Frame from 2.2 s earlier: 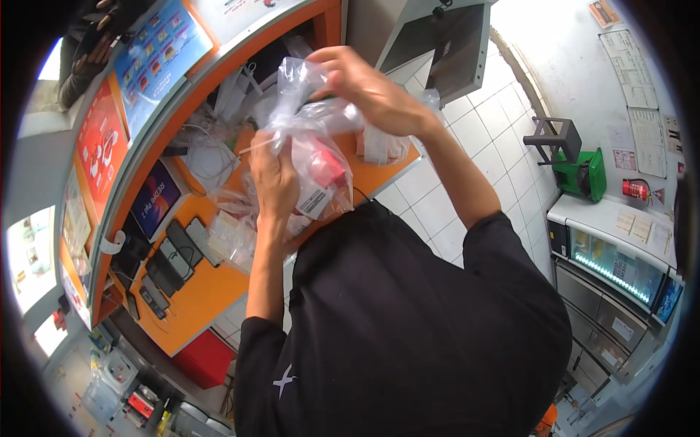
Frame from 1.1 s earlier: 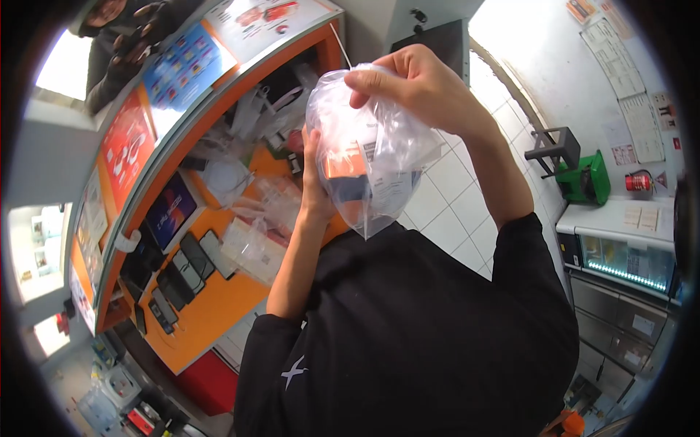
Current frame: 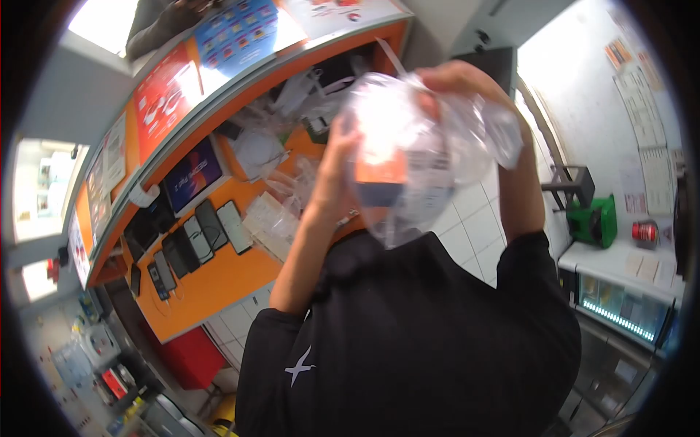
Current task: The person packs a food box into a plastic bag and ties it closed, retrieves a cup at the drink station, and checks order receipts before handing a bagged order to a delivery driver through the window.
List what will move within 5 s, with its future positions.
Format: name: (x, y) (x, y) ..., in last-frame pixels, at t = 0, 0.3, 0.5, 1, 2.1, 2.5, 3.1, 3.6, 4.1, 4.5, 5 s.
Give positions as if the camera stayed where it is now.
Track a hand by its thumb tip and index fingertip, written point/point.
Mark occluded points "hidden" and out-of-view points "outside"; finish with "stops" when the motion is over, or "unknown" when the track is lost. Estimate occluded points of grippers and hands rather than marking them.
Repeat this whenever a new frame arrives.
clear plastic bag with small orange and black box: (394, 164) (435, 167) (440, 154) (416, 152) hidden hidden hidden hidden hidden hidden hidden
left hand: (354, 132)/(361, 113) (396, 191)/(394, 185) (382, 216)/(379, 206) (415, 176)/(415, 165) (507, 330)/(501, 327) (546, 330)/(541, 328) (563, 370)/(559, 368) (571, 377)/(570, 375) (549, 425)/(548, 423) (533, 436)/(532, 435) outside
right hand: (434, 91)/(427, 106) (440, 135)/(444, 147) (450, 132)/(443, 134) (440, 158)/(437, 162) (504, 365)/(501, 363) (487, 382)/(482, 381) (518, 390)/(515, 389) (529, 393)/(528, 391) (536, 412)/(536, 407) outside outside

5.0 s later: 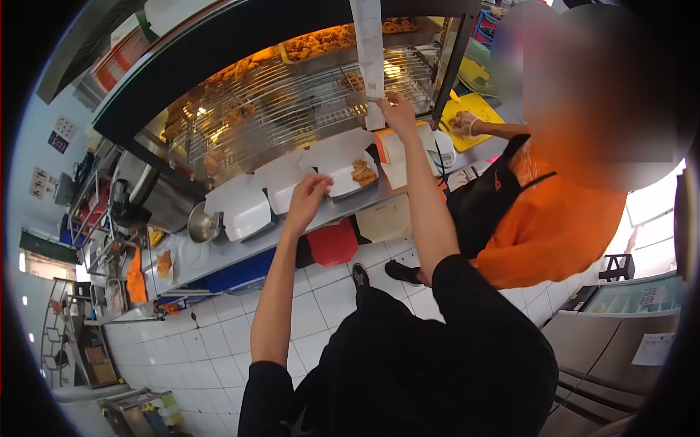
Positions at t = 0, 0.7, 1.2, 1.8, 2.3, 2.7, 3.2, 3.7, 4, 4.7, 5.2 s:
long white order receipt: (370, 55) (363, 97) (354, 94) (350, 97) (344, 85) (354, 77) (358, 72) (650, 187) hidden hidden hidden
left hand: (326, 184)/(331, 180) (356, 128)/(364, 116) (347, 146)/(335, 111) (337, 150)/(328, 114) (372, 8)/outside outside outside (587, 403)/(584, 393) (627, 320)/(632, 315) (622, 170)/(621, 173) (570, 148)/(567, 152)
right hand: (378, 99)/(383, 95) (367, 104)/(364, 108) (359, 104)/(356, 104) (351, 106)/(348, 106) (347, 116)/(346, 114) (354, 135)/(354, 131) (368, 286)/(373, 276) (493, 344)/(489, 348) (558, 280)/(557, 285) (590, 282)/(586, 286) (615, 148)/(613, 149)

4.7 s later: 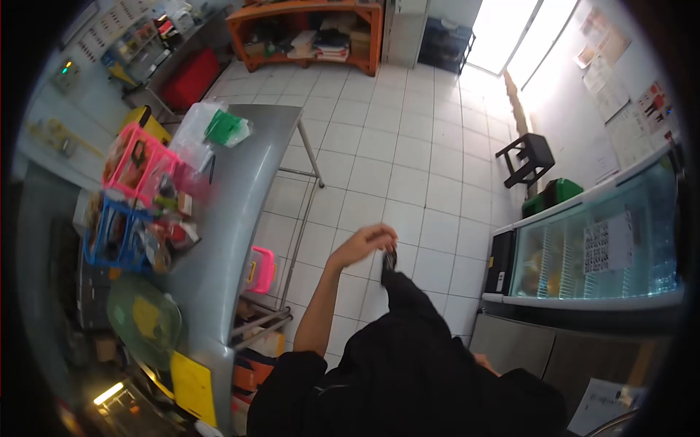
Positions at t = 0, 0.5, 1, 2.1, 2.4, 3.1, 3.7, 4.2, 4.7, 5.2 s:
left hand: (390, 239)/(396, 240) (315, 192)/(316, 202) (309, 97)/(308, 104) outside outside outside outside outside outside outside
right hand: (465, 357)/(463, 359) (389, 82)/(387, 86) (354, 27)/(353, 29) outside outside outside outside outside outside outside

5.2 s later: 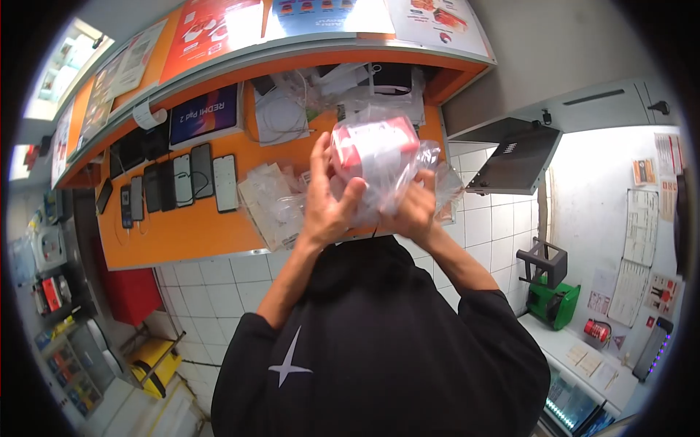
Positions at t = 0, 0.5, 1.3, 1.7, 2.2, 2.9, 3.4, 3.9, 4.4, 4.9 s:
clear plastic bag with red box: (375, 158) (388, 220) (387, 156) (392, 152) (390, 194) (392, 164) (391, 159) (390, 158) (387, 167) (387, 167)
clear plastic bag with small orange and black box: (446, 191) (446, 191) (432, 183) (440, 197) (488, 133) (444, 200) (438, 186) (439, 182) (442, 183) (436, 182)
left hand: (360, 177)/(330, 136) (393, 261)/(325, 179) (383, 135)/(371, 123) (395, 130)/(381, 119) (405, 153)/(402, 134) (389, 164)/(381, 136) (392, 170)/(379, 145) (388, 174)/(377, 149) (336, 198)/(353, 183) (277, 241)/(279, 215)
right hand: (382, 197)/(389, 198) (395, 257)/(402, 265) (425, 208)/(437, 184) (473, 189)/(472, 189) (552, 120)/(546, 115) (465, 193)/(465, 189) (443, 191)/(446, 180) (443, 186)/(443, 178) (449, 187)/(455, 183) (465, 182)/(460, 157)

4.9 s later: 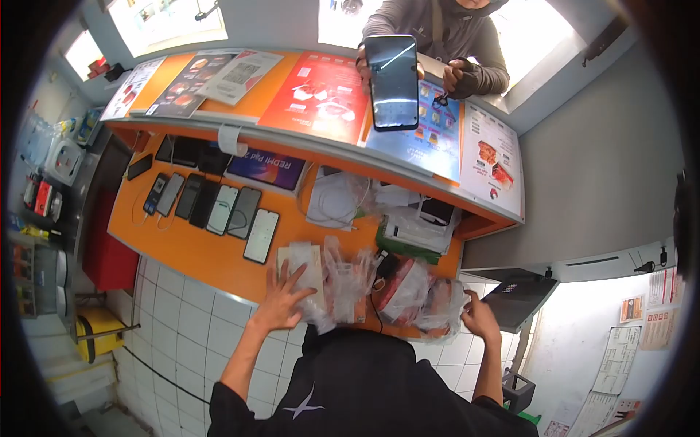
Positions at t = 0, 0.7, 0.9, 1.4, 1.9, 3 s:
clear plastic bag with large cream and red boxes: (303, 282) (278, 308) (292, 312) (311, 293) (309, 262) (286, 175)
left hand: (297, 311)/(309, 292) (242, 237)/(266, 255) (207, 201)/(256, 236) (252, 65)/(317, 130) (274, 33)/(318, 75) outside/(289, 19)
right hand: (465, 314)/(468, 292) (337, 261)/(314, 241) (363, 273)/(319, 249) (381, 281)/(359, 231) (380, 256)/(358, 210) (369, 306)/(357, 304)

